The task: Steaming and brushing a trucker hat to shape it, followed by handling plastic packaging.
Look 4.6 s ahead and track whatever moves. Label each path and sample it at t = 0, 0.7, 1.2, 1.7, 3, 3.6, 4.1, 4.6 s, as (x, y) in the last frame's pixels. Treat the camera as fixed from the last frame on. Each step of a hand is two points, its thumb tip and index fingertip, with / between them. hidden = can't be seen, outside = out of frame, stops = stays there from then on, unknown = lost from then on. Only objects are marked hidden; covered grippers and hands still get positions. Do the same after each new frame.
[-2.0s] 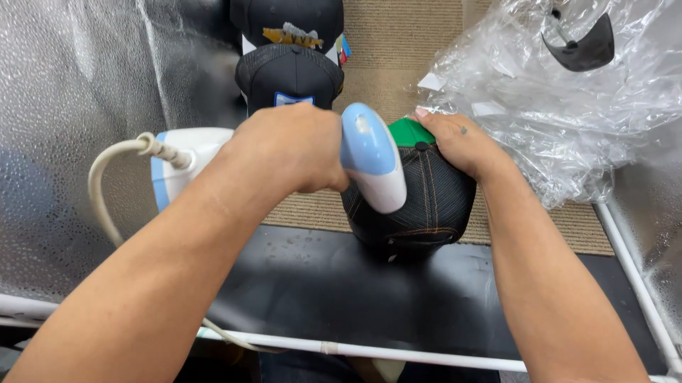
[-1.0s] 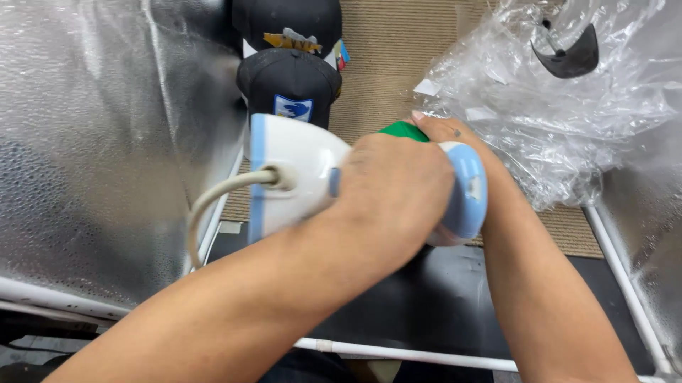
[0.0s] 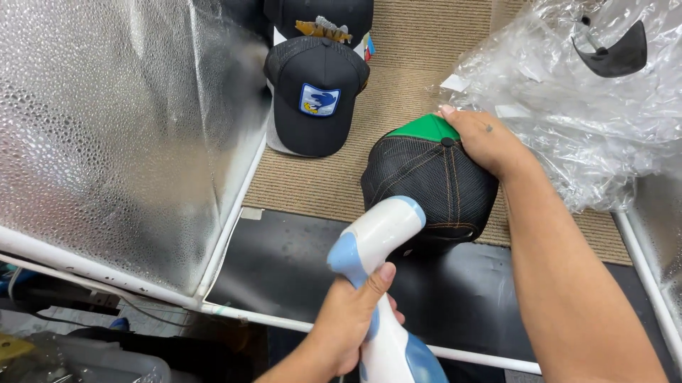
white and blue handheld steamer: (375, 309) (337, 258) (323, 243) (323, 245) (403, 176) (265, 197) (373, 236) (348, 235)
green and black trucker hat: (430, 181) (434, 181) (435, 181) (434, 182) (436, 125) (430, 184) (439, 182) (423, 182)
left hand: (390, 265)/(387, 280) (343, 205)/(343, 236) (342, 191)/(337, 224) (348, 191)/(340, 228) (451, 217)/(451, 189) (315, 184)/(271, 167) (396, 208)/(391, 224) (363, 197)/(351, 207)
right hand: (444, 105)/(432, 130) (442, 109)/(438, 120) (444, 103)/(440, 130) (443, 104)/(440, 128) (445, 114)/(426, 129) (444, 111)/(430, 125) (489, 123)/(453, 139) (499, 138)/(476, 136)

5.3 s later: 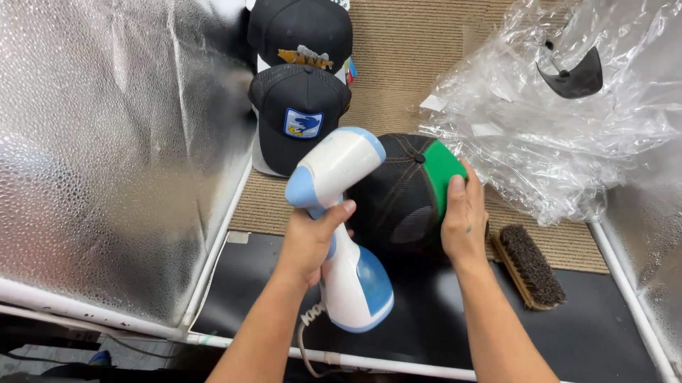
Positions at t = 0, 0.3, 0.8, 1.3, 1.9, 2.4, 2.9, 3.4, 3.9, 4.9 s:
white and blue handheld steamer: (336, 232) (314, 217) (290, 191) (314, 176) (320, 183) (314, 178) (329, 178) (290, 180) (321, 284) (317, 299)
green and black trucker hat: (407, 194) (408, 197) (415, 201) (417, 203) (418, 204) (414, 203) (413, 210) (410, 200) stops
left hand: (355, 203)/(330, 198) (338, 193)/(325, 204) (352, 201)/(320, 163) (358, 184)/(343, 157) (374, 198)/(356, 168) (369, 195)/(349, 170) (371, 192)/(366, 168) (337, 178)/(310, 151) (344, 240)/(332, 249) (338, 254)/(333, 267)
right hand: (459, 175)/(463, 158) (467, 163)/(469, 157) (407, 118)/(403, 138) (410, 123)/(399, 137) (410, 124)/(402, 135) (408, 127)/(405, 140) (412, 129)/(404, 145) (407, 124)/(403, 132) (407, 125)/(403, 135) (405, 133)/(397, 134)

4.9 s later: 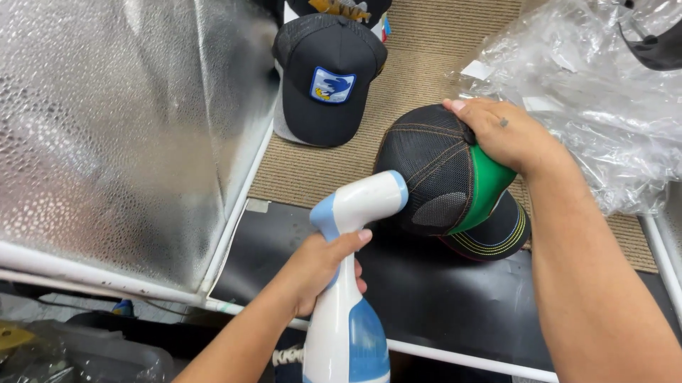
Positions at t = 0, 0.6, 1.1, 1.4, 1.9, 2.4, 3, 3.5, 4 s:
white and blue handheld steamer: (341, 279) (330, 247) (366, 262) (327, 257) (329, 184) (312, 175) (273, 208) (363, 234) (349, 207)
green and black trucker hat: (451, 179) (453, 180) (446, 178) (449, 179) (462, 180) (451, 180) (455, 178) (458, 186) (422, 192)
left hand: (367, 234)/(359, 246) (370, 253)/(334, 223) (395, 252)/(394, 250) (353, 243)/(351, 238) (382, 193)/(372, 167) (368, 182)/(348, 146) (331, 216)/(305, 179) (408, 208)/(375, 189) (381, 185)/(370, 168)
right hand: (454, 103)/(441, 105) (454, 97)/(446, 110) (454, 103)/(446, 109) (456, 101)/(447, 107) (459, 101)/(446, 106) (457, 102)/(449, 111) (501, 98)/(466, 96) (515, 142)/(489, 173) (480, 209)/(476, 212)

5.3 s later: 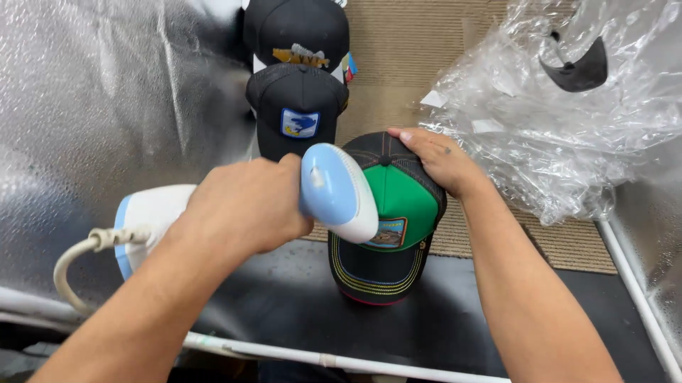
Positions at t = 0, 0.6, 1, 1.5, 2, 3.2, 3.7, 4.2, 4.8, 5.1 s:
white and blue handheld steamer: (250, 211) (247, 213) (253, 172) (236, 169) stops
wooden bristle brush: (538, 251) hidden hidden hidden hidden (526, 249) (466, 201) (463, 194) (394, 217) (475, 215)
left hand: (300, 212)/(284, 188) (305, 216)/(287, 176) (293, 158)/(247, 140) (247, 156)/(225, 160) (267, 158)/(227, 164) (369, 172)/(354, 150) (364, 172)/(355, 151) (366, 174)/(353, 151) stops
right hand: (404, 134)/(388, 132) (398, 138)/(385, 135) (397, 139)/(387, 132) (399, 135)/(390, 128) (426, 130)/(417, 131) (517, 271)/(545, 242) (468, 205)/(475, 183) (472, 211)/(479, 185) (403, 260)/(399, 217) (484, 231)/(492, 204)

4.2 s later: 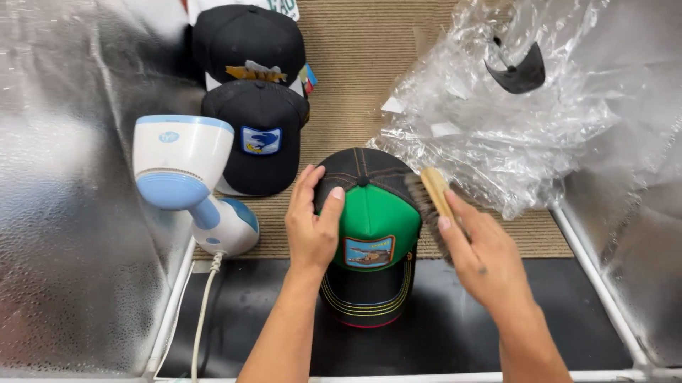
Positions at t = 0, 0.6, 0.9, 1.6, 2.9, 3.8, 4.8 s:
wooden bristle brush: (433, 204) (367, 237) (446, 222) (371, 166) (387, 140) (300, 154) (299, 217)
left hand: (337, 191)/(322, 168) (333, 191)/(323, 170) (333, 194)/(323, 172) (388, 237)/(355, 200) (405, 241)/(378, 209) (309, 151)/(292, 144) (294, 222)/(294, 224)
right hand: (443, 219)/(447, 191) (381, 276)/(373, 234) (456, 237)/(461, 208) (390, 185)/(374, 156) (391, 140)/(390, 136) (405, 193)/(406, 173) (413, 190)/(408, 175)

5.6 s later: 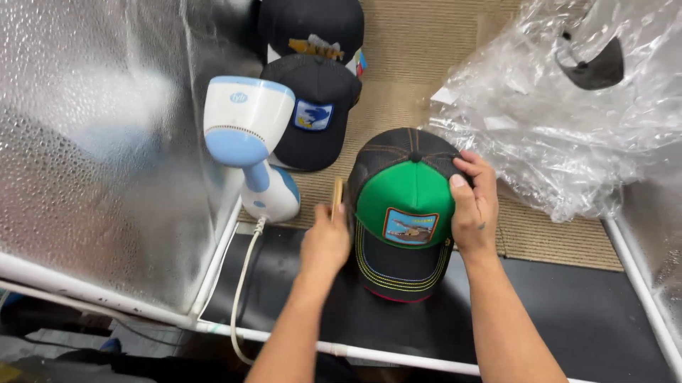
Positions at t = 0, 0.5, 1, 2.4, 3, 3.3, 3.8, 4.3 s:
wooden bristle brush: (340, 207) (424, 209) (429, 121) (494, 232) (356, 299) (469, 265) (477, 208) (463, 185)
left hand: (340, 206)/(332, 215) (401, 220)/(377, 176) (441, 222)/(394, 186) (391, 140)/(402, 133) stops
right hand: (458, 175)/(457, 159) (439, 233)/(456, 214) (427, 116)/(421, 115) (491, 259)/(516, 238) (351, 319)/(352, 305) (469, 292)/(477, 273) (479, 233)/(498, 214) (463, 210)/(475, 192)

